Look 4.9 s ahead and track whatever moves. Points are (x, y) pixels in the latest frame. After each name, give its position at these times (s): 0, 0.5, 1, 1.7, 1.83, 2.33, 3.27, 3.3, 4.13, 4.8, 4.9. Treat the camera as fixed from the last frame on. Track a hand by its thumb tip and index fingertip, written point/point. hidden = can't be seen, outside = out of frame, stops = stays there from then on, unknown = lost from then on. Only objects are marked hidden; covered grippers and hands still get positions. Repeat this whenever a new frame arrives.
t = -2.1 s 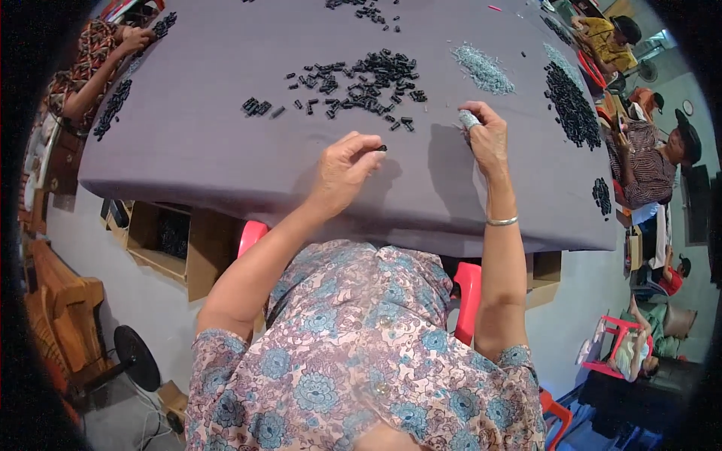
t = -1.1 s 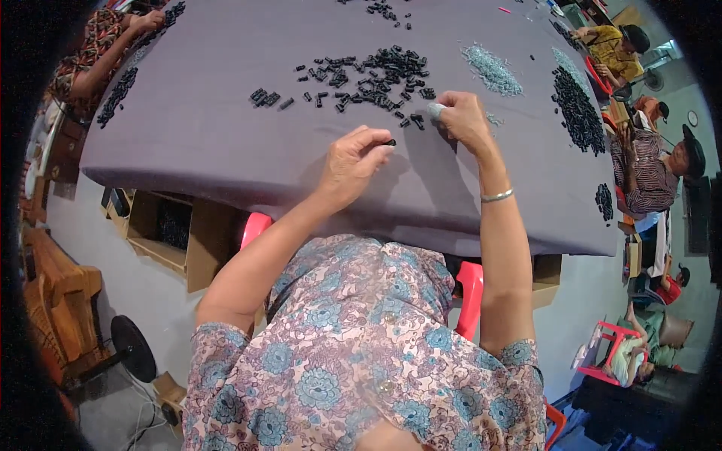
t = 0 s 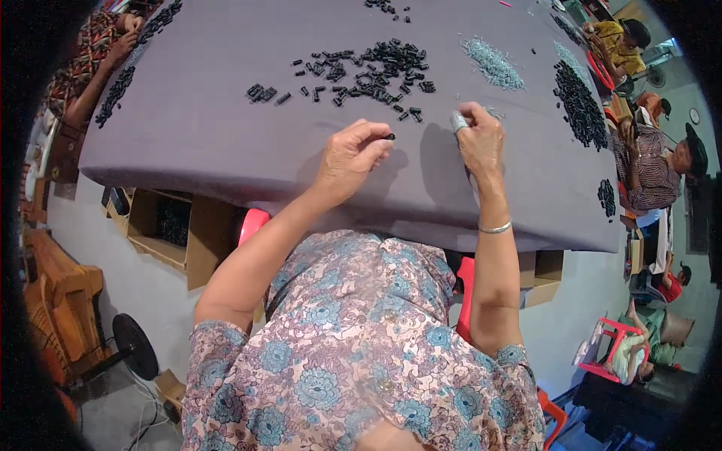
small black plastic cap: (417, 117) (420, 117) (407, 126) (397, 139) (397, 146) (398, 145) (399, 148) (399, 150) (400, 142) (401, 136) (401, 131)
left hand: (386, 142)/(389, 136) (386, 141)/(390, 135) (385, 139)/(391, 133) (389, 148)/(393, 143) (391, 153)/(395, 150) (389, 151)/(397, 149) (392, 152)/(395, 153) (392, 153)/(395, 155) (392, 148)/(400, 143) (390, 143)/(396, 139) (390, 140)/(396, 135)
right hand: (456, 120)/(457, 113) (427, 122)/(426, 115) (412, 126)/(409, 124) (405, 139)/(404, 133) (405, 143)/(405, 133) (405, 142)/(403, 132) (405, 146)/(405, 140) (405, 147)/(405, 141) (407, 145)/(405, 134) (411, 131)/(406, 130) (421, 124)/(411, 130)

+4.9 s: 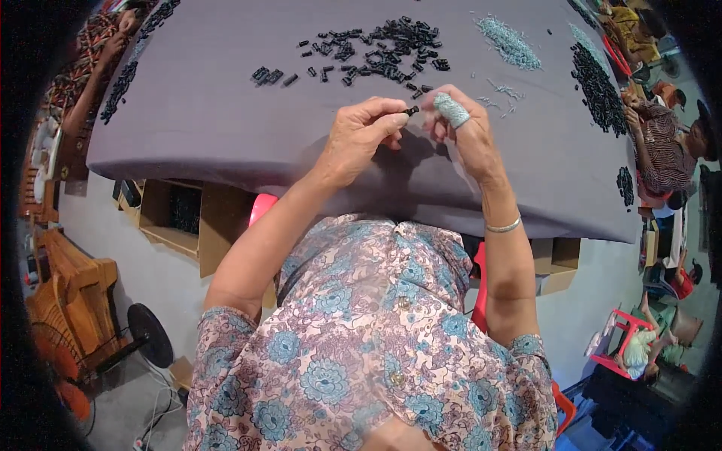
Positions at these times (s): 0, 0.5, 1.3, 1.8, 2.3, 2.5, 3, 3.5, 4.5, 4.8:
small black plastic tube: (407, 112) (419, 126) (411, 119) (406, 114) (388, 91) (296, 64) (284, 67) (274, 70) hidden hidden
small black plastic cap: (414, 109) (415, 113) (416, 119) (404, 105) (392, 91) (300, 62) (288, 65) (277, 67) hidden hidden
left hand: (403, 119)/(409, 114) (414, 132)/(422, 120) (404, 125)/(412, 112) (400, 120)/(406, 113) (384, 99)/(386, 95) (307, 72)/(303, 66) (298, 79)/(296, 73) (278, 72)/(277, 65) (308, 40)/(305, 26) (319, 38)/(323, 31)
right hand: (435, 102)/(425, 108) (430, 114)/(419, 127) (423, 108)/(406, 121) (416, 109)/(409, 127) (415, 108)/(407, 130) (398, 119)/(403, 130) (418, 109)/(422, 119) (421, 104)/(424, 117) (425, 102)/(431, 116) (424, 104)/(431, 117)

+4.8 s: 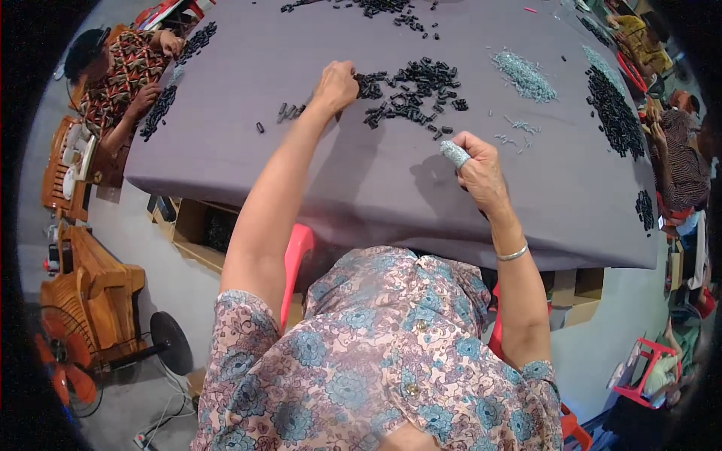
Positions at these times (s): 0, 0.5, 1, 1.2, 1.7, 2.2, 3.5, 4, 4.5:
small black plastic tube: hidden hidden hidden hidden hidden (422, 144) (431, 149) (416, 136) (408, 129)
left hand: (348, 78)/(352, 71) (403, 90)/(405, 82) (415, 101)/(418, 95) (416, 99)/(417, 93) (423, 86)/(422, 81) (419, 136)/(425, 145) (427, 153)/(436, 145) (412, 142)/(417, 134) (403, 131)/(409, 126)
right hand: (444, 144)/(451, 156) (457, 138)/(462, 148) (500, 125)/(501, 131) (513, 123)/(517, 124) (519, 125)/(526, 120) (513, 119)/(506, 103) (440, 150)/(438, 146) (467, 138)/(465, 131) (468, 132)/(463, 122)

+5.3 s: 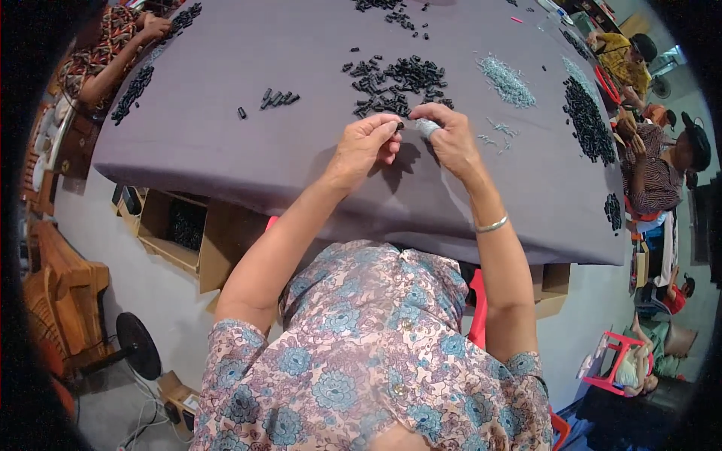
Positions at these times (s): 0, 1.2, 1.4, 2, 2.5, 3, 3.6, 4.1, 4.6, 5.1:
small black plastic tube: (399, 125) (414, 138) (416, 141) (416, 146) (418, 134) (435, 142) (426, 136) (299, 107) (293, 104) (293, 104)
small black plastic cap: hidden (420, 138) (420, 140) (422, 135) (423, 131) hidden hidden (303, 106) (296, 102) (296, 102)
small black plastic tube: (433, 127) (433, 127) (433, 127) (433, 127) (433, 127) (433, 127) (433, 127) (433, 127) (432, 125) (425, 147)
left hand: (392, 124)/(401, 123) (408, 139)/(415, 137) (411, 143)/(418, 139) (410, 144)/(420, 146) (407, 136)/(414, 133) (428, 153)/(435, 142) (416, 142)/(421, 135) (293, 107)/(297, 103) (371, 116)/(376, 102) (415, 152)/(423, 141)
right hand: (421, 125)/(414, 116) (430, 137)/(423, 132) (428, 140)/(425, 135) (429, 141)/(424, 134) (452, 127)/(433, 131) (448, 140)/(438, 157) (445, 133)/(433, 152) (469, 126)/(466, 130) (441, 127)/(439, 120) (424, 144)/(419, 147)

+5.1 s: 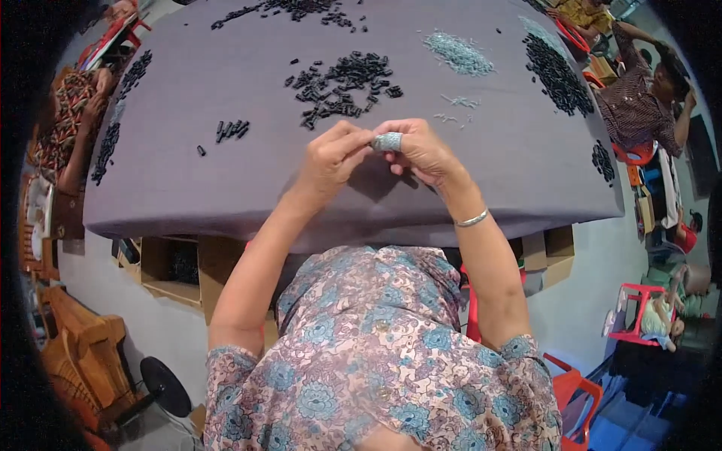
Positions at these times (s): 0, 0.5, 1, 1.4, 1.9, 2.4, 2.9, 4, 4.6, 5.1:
small black plastic tube: (373, 142) (361, 143) (360, 137) (358, 134) (359, 134) (358, 134) (350, 130) (347, 128) (358, 135) (337, 134)
left hand: (369, 149)/(373, 136) (357, 149)/(360, 144) (359, 140)/(362, 132) (356, 139)/(359, 131) (358, 138)/(362, 131) (357, 139)/(362, 132) (352, 136)/(354, 128) (349, 132)/(351, 125) (352, 141)/(354, 132) (329, 140)/(328, 129)
right hand: (378, 139)/(374, 143) (445, 114)/(436, 106) (435, 111)/(425, 103) (375, 129)/(369, 121) (377, 124)/(371, 116) (377, 133)/(370, 122) (390, 125)/(382, 117) (415, 129)/(412, 121) (416, 121)/(414, 110) (369, 135)/(366, 129)

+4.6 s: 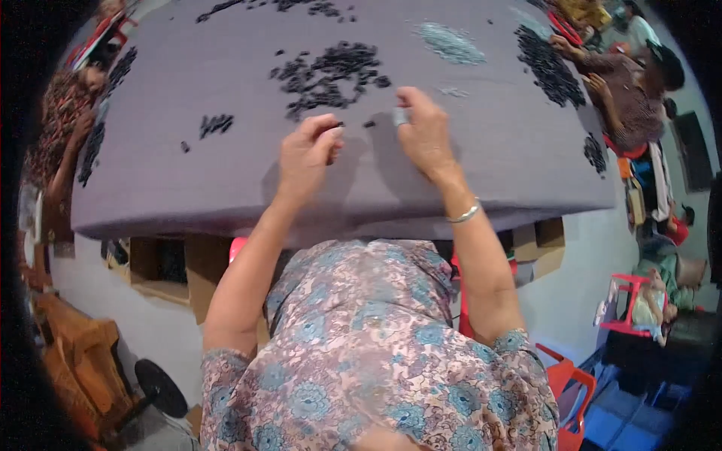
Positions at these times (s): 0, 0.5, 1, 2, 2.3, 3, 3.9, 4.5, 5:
small black plastic tube: (340, 125) (323, 125) (320, 123) (342, 131) (344, 135) (344, 136) (345, 132) (240, 123) (246, 118)
small black plastic cap: (370, 124) hidden hidden (352, 133) (353, 137) (352, 136) (281, 124) (243, 121) (249, 114)
left hand: (334, 131)/(336, 123) (310, 132)/(308, 121) (303, 128)/(302, 117) (343, 142)/(345, 134) (348, 145)/(350, 136) (347, 146)/(352, 138) (353, 151)/(358, 134) (237, 127)/(237, 120) (298, 129)/(298, 113)
right hand: (399, 109)/(397, 98) (350, 126)/(348, 119) (346, 127)/(346, 120) (361, 129)/(357, 124) (359, 128)/(356, 124) (361, 129)/(354, 122) (360, 128)/(345, 152) (304, 191)/(308, 206) (270, 422)/(266, 394)

